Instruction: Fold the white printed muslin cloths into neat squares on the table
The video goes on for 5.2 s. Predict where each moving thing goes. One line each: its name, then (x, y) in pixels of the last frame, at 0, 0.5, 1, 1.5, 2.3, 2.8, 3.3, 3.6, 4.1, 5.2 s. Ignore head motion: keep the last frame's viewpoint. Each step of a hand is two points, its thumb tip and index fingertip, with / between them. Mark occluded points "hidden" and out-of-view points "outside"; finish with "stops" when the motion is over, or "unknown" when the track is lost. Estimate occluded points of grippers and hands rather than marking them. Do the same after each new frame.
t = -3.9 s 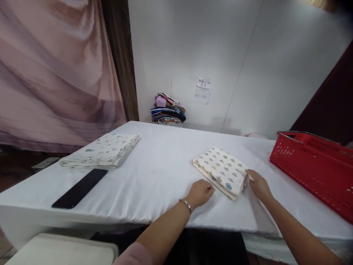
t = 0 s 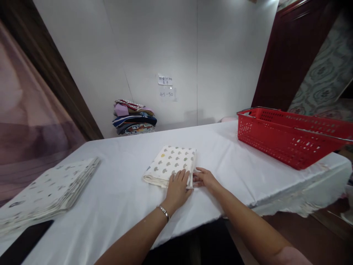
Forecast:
folded white printed muslin cloths: (173, 165) (166, 161) (165, 161) stops
left hand: (191, 188)/(191, 172) (144, 184)/(155, 172) (162, 178)/(162, 172) (163, 176)/(162, 172) (168, 174)/(167, 170) (168, 174)/(168, 172) (167, 172)/(167, 171) (167, 173)/(166, 171) (166, 175)/(167, 174) (168, 174)/(167, 170)
right hand: (195, 173)/(196, 167) (198, 168)/(198, 163) (191, 165)/(191, 159) (187, 166)/(184, 162) (182, 167)/(179, 164) stops

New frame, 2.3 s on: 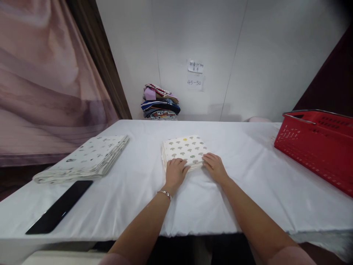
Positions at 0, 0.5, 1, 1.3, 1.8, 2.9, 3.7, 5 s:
left hand: (189, 166)/(188, 162) (189, 166)/(189, 164) (188, 165)/(188, 163) (188, 165)/(187, 163) (187, 167)/(188, 165) (189, 166)/(188, 162) (180, 168)/(188, 162) (179, 171)/(188, 163)

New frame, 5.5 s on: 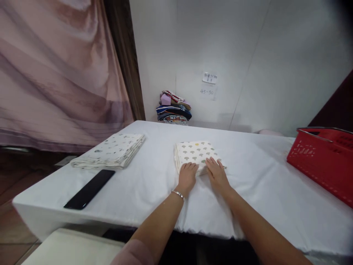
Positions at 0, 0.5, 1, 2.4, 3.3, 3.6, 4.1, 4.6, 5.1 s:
folded white printed muslin cloths: (197, 155) (196, 157) (198, 158) (205, 163) (204, 163) (208, 166) (216, 171) (217, 169) (216, 168)
left hand: (192, 172)/(200, 167) (192, 175)/(200, 167) (183, 167)/(182, 161) (182, 165)/(184, 162) (184, 166)/(184, 164) (194, 177)/(193, 174) (187, 169)/(189, 166) (188, 162)/(193, 159) (186, 162)/(189, 159)
right hand: (209, 170)/(204, 162) (209, 167)/(206, 161) (215, 163)/(221, 158) (199, 185)/(195, 172) (222, 167)/(226, 162) (231, 166)/(232, 158) (208, 177)/(206, 170) (204, 188)/(203, 175) (204, 189)/(201, 176)

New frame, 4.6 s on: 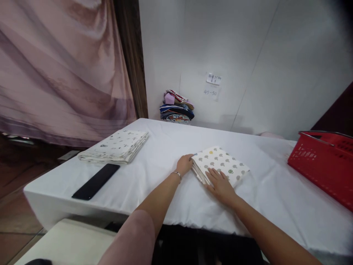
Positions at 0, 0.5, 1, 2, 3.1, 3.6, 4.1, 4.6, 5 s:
left hand: (190, 160)/(195, 157) (188, 160)/(191, 157) (204, 161)/(205, 156) unknown
right hand: (206, 185)/(205, 173) (205, 186)/(203, 174) (205, 187)/(203, 173) (227, 171)/(228, 166) (234, 166)/(235, 157) (214, 172)/(216, 163) (209, 176)/(211, 167) stops

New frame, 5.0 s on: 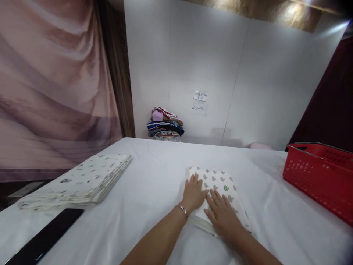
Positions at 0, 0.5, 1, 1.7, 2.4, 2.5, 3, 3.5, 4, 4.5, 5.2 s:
folded white printed muslin cloths: (214, 196) (212, 196) (214, 198) (208, 202) (209, 204) (209, 207) (209, 207) (206, 205) (207, 205) stops
left hand: (208, 187)/(204, 178) (208, 198)/(205, 187) (193, 205)/(186, 193) (183, 207)/(178, 197) (182, 211)/(178, 200) (181, 216)/(179, 204) (197, 200)/(192, 187) (202, 189)/(196, 179) (200, 189)/(195, 180) (199, 181)/(194, 173) (183, 213)/(181, 202)
right hand: (205, 210)/(205, 195) (216, 204)/(216, 192) (237, 205)/(237, 196) (228, 214)/(232, 198) (220, 243)/(217, 216) (223, 250)/(217, 221) (211, 202)/(213, 186) (211, 199)/(215, 188) (211, 183)/(215, 176) (211, 183)/(215, 177) (235, 230)/(235, 213)

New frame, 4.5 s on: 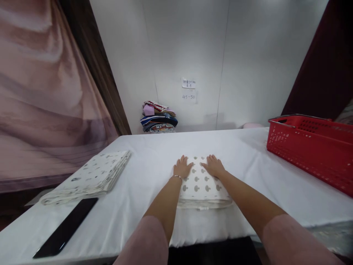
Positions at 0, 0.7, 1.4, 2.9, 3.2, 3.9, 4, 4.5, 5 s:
left hand: (192, 163)/(187, 157) (179, 188)/(178, 181) (190, 203)/(186, 190) (203, 203)/(202, 197) (203, 203)/(203, 199) (186, 189)/(186, 187) (183, 188)/(181, 183) (184, 175)/(179, 173) (183, 158)/(180, 159)
right hand: (203, 163)/(206, 158) (222, 193)/(223, 182) (228, 194)/(224, 185) (224, 199)/(218, 196) (224, 198)/(219, 197) (227, 184)/(225, 176) (225, 183)/(224, 175) (210, 182)/(208, 170) (204, 191)/(201, 180)

